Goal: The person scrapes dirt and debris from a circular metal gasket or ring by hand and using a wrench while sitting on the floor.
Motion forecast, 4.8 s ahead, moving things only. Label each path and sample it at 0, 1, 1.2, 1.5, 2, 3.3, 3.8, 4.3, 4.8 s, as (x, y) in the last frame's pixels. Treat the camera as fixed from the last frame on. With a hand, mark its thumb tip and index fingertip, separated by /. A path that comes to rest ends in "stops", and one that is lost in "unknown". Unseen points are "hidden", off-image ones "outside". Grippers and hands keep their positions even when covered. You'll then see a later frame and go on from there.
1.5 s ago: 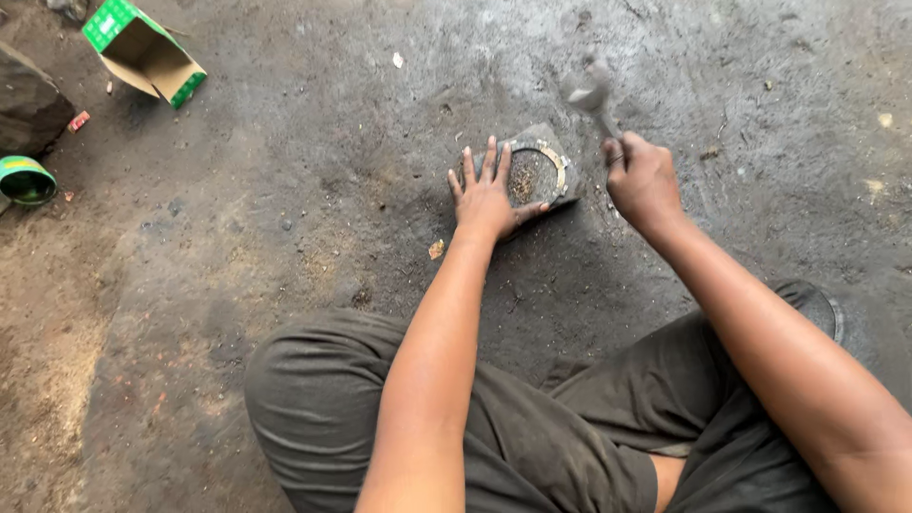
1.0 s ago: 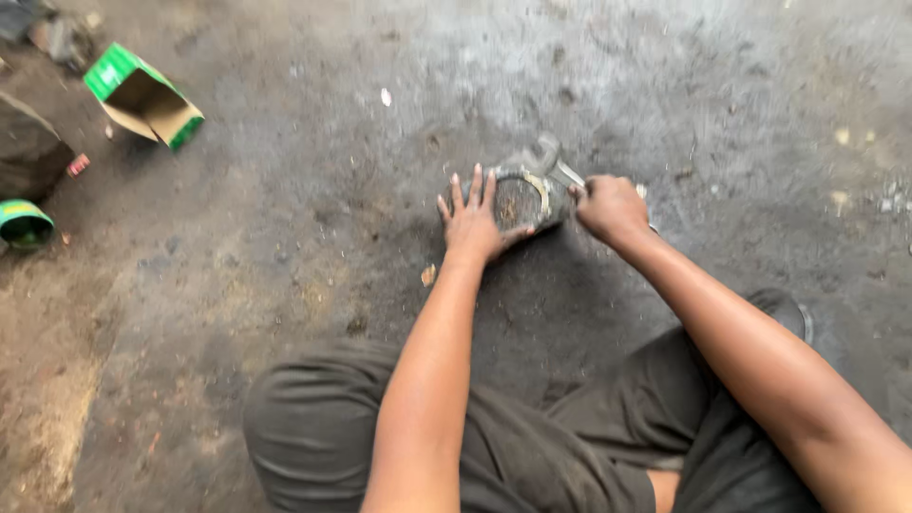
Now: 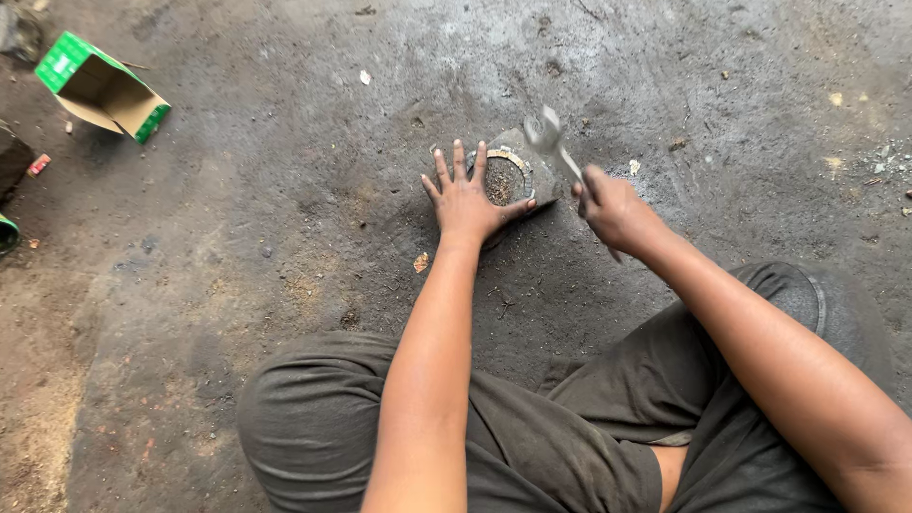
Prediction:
steel open-ended wrench: (581, 182) (570, 174) (565, 197) (568, 173) (564, 181) (559, 182) (560, 156) (563, 182) (581, 129)
right hand: (582, 186)/(582, 197) (573, 166)/(582, 170) (562, 187)/(567, 189) (558, 188)/(569, 188) (571, 178)/(576, 172) (560, 185)/(570, 185) (558, 176)/(572, 180) (563, 179)/(571, 178) (571, 125)/(582, 145)

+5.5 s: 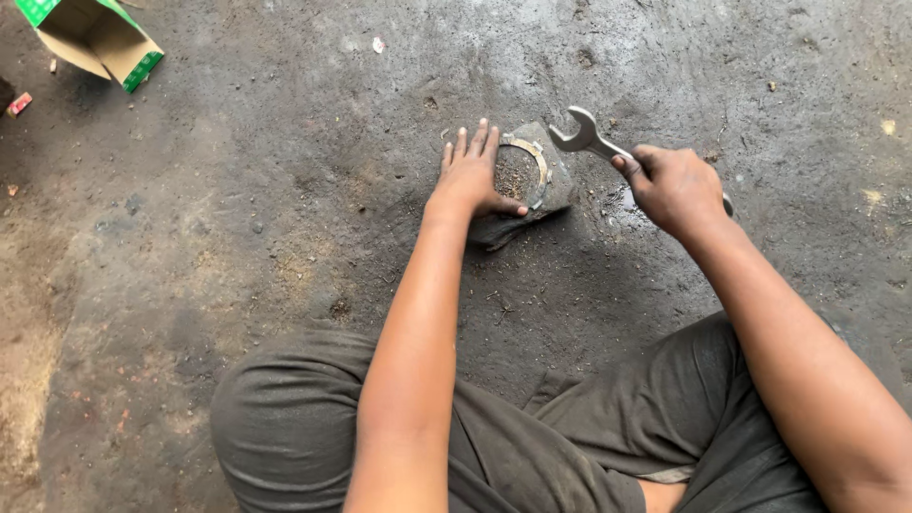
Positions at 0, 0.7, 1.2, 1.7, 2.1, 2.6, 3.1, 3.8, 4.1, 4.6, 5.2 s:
steel open-ended wrench: (636, 165) (619, 179) (634, 135) (613, 191) (625, 155) (605, 197) (621, 203) (612, 206) (602, 211) (623, 166) (623, 183)
right hand: (613, 160)/(630, 169) (608, 176)/(616, 174) (606, 148)/(621, 171) (602, 185)/(611, 191) (590, 168)/(597, 179) (597, 187)/(606, 196) (608, 180)/(610, 197) (605, 191)/(613, 213) (592, 206)/(604, 218) (603, 180)/(608, 205) (596, 191)/(606, 206)

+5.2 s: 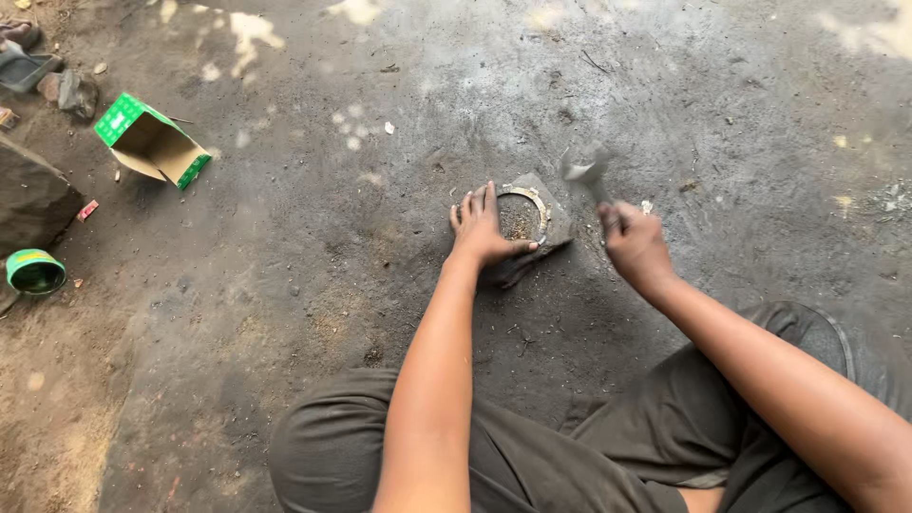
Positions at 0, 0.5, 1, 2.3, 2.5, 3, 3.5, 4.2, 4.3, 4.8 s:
steel open-ended wrench: (608, 214) (601, 227) (598, 247) (593, 234) (617, 203) (609, 207) (591, 235) (586, 237) (592, 197) (598, 228)
left hand: (531, 256)/(484, 185) (538, 247)/(488, 175) (534, 250)/(488, 179) (535, 245)/(482, 175) (533, 245)/(479, 172) (545, 238)/(486, 172) (530, 247)/(488, 170) (529, 248)/(485, 172) (526, 251)/(482, 176) (540, 240)/(494, 164)
right hand: (585, 222)/(597, 236) (587, 222)/(600, 233) (584, 246)/(605, 255) (581, 232)/(595, 247) (598, 200)/(607, 217) (595, 205)/(609, 210) (583, 228)/(595, 242) (572, 229)/(583, 236) (577, 214)/(582, 228) (580, 226)/(591, 234)

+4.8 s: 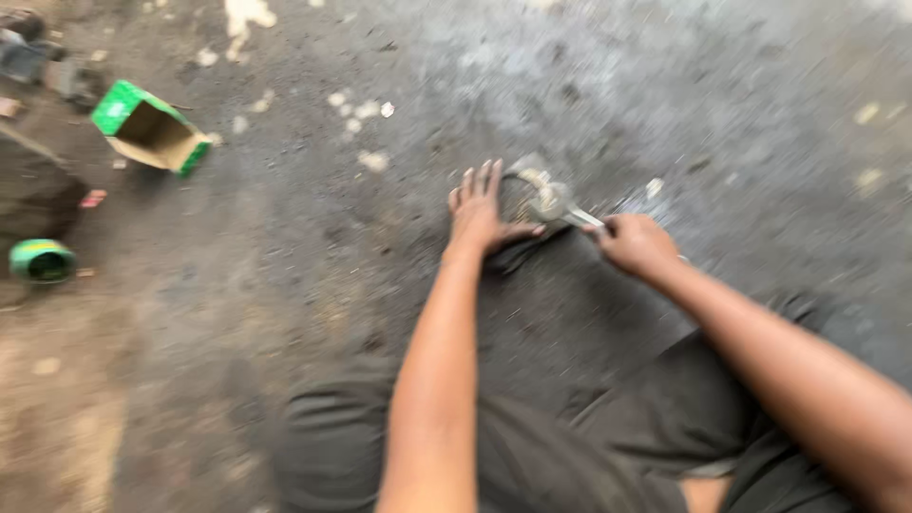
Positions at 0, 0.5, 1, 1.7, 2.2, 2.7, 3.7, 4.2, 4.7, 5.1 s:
steel open-ended wrench: (601, 228) (603, 214) (600, 218) (604, 200) (589, 240) (591, 236) (591, 226) (601, 176) (590, 233) (603, 205)
left hand: (541, 239)/(496, 161) (533, 252)/(487, 173) (533, 242)/(488, 162) (531, 246)/(483, 167) (535, 244)/(488, 165) (522, 247)/(481, 169) (531, 238)/(483, 169) stops
right hand: (582, 226)/(594, 233) (583, 227)/(591, 238) (584, 210)/(586, 212) (590, 214)/(590, 231) (575, 235)/(589, 243) (576, 228)/(593, 239) (584, 218)/(592, 220) (585, 196)/(596, 216) (575, 231)/(589, 237) (596, 206)/(600, 211)

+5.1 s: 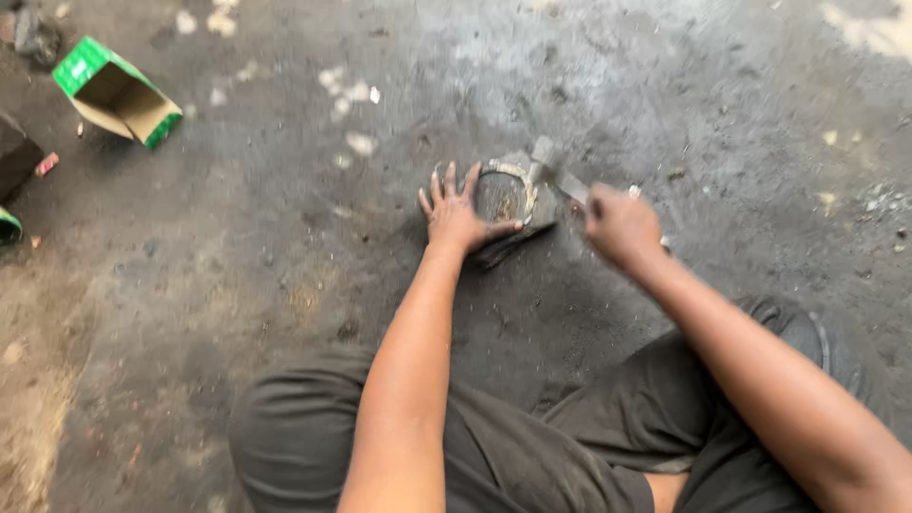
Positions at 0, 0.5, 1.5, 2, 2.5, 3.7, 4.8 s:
steel open-ended wrench: (590, 198) (584, 232) (580, 231) (589, 208) (588, 225) (580, 193) (596, 167)
right hand: (583, 198)/(587, 203) (569, 218)/(578, 231) (572, 207)/(583, 223) (580, 208)/(590, 220) (572, 214)/(583, 222) (566, 189)/(579, 209) (584, 168)/(588, 189)

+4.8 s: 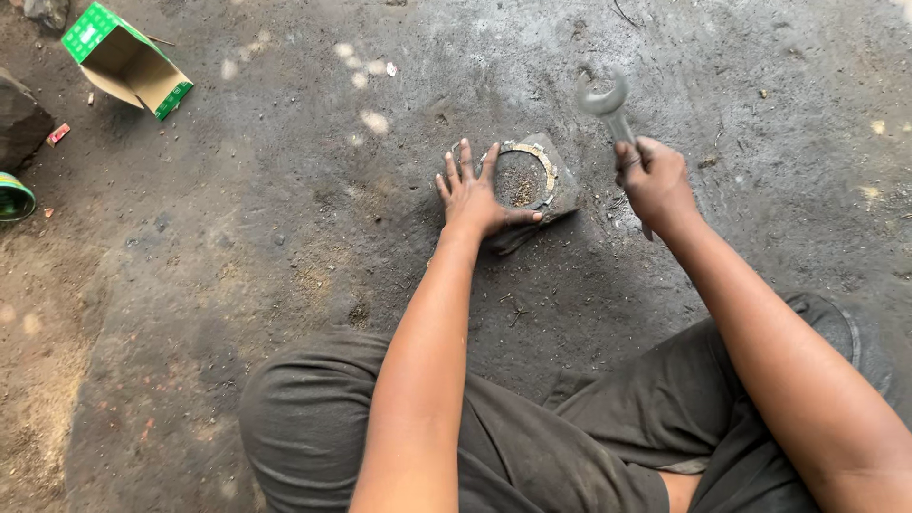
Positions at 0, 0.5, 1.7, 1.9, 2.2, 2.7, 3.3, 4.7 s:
steel open-ended wrench: (628, 152) (596, 196) (603, 216) (625, 171) (619, 167) (616, 193) (606, 217) (598, 233)
circular metal gasket ring: (520, 177) (517, 174) (519, 178) (516, 179) (513, 186) (517, 190) (515, 195) (522, 200)
right hand: (616, 153)/(618, 176) (593, 189)/(602, 196) (596, 204)/(602, 214) (616, 180)/(618, 196) (607, 182)/(611, 196) (607, 191)/(617, 194) (599, 208)/(600, 211) (585, 219)/(599, 233)

